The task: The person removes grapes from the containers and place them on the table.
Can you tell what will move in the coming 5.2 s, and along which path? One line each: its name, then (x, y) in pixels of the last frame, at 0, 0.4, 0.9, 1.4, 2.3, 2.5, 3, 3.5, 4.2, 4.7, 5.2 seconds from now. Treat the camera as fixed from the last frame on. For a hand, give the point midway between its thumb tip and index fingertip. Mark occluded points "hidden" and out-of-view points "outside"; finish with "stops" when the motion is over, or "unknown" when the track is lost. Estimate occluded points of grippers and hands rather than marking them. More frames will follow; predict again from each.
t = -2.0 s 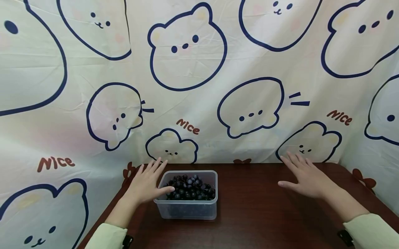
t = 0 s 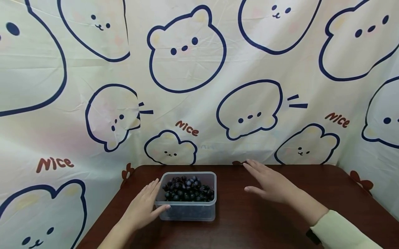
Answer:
right hand: (240, 176) (231, 175) (220, 175) (205, 177) (184, 182) (182, 183) (180, 184) (183, 190) (183, 190) (184, 189) (186, 187)

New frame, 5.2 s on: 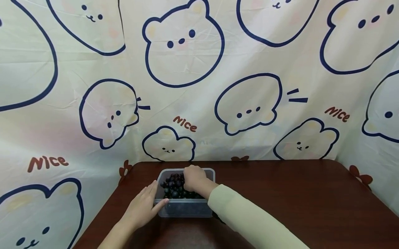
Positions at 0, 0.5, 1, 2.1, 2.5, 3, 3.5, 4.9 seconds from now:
dark purple grape bunch: (179, 182) (179, 182) (178, 181) (180, 179) (182, 178) (185, 174) (189, 172) (202, 153)
right hand: (184, 184) (184, 182) (179, 176) (178, 166) (179, 165) (181, 162) (186, 161) (203, 144)

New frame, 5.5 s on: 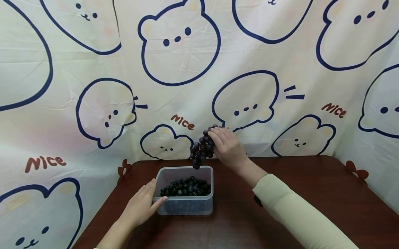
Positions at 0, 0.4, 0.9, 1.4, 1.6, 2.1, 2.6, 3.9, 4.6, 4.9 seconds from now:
dark purple grape bunch: (204, 147) (212, 143) (227, 139) (234, 145) (233, 150) (236, 157) (236, 165) (239, 168) (243, 168) (243, 170)
right hand: (208, 136) (217, 134) (231, 130) (239, 135) (239, 137) (238, 145) (237, 151) (244, 159) (248, 163) (250, 167)

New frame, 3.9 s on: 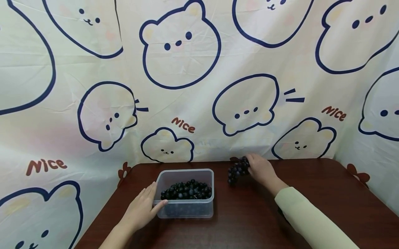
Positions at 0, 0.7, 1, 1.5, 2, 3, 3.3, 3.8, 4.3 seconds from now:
dark purple grape bunch: (240, 169) (244, 171) (244, 172) (245, 174) (246, 174) stops
right hand: (244, 162) (249, 165) (250, 169) (249, 170) (249, 171) (248, 168) (244, 166) (230, 165) (211, 165)

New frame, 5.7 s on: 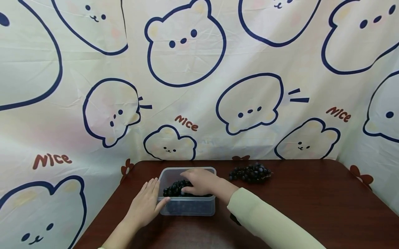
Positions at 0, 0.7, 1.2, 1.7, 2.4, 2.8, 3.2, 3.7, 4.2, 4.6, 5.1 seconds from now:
dark green grape bunch: (176, 189) (176, 189) (180, 188) (182, 188) (182, 187) (183, 187) (185, 183) (188, 178) (189, 175) (190, 171) (194, 165)
right hand: (177, 183) (177, 190) (178, 194) (185, 194) (180, 187) (178, 181) (177, 176) (179, 170) (182, 168) (185, 166) (193, 160)

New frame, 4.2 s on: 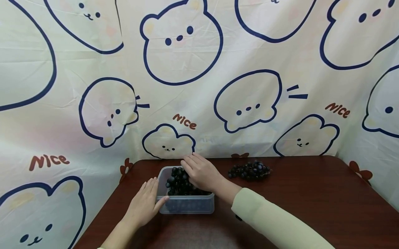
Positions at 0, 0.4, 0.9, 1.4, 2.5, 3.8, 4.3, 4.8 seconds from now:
dark green grape bunch: (180, 177) (183, 173) (188, 167) (197, 159) (235, 149) (277, 153) (290, 159) (293, 165)
right hand: (180, 167) (183, 165) (191, 159) (202, 151) (238, 142) (282, 148) (295, 153) (298, 161)

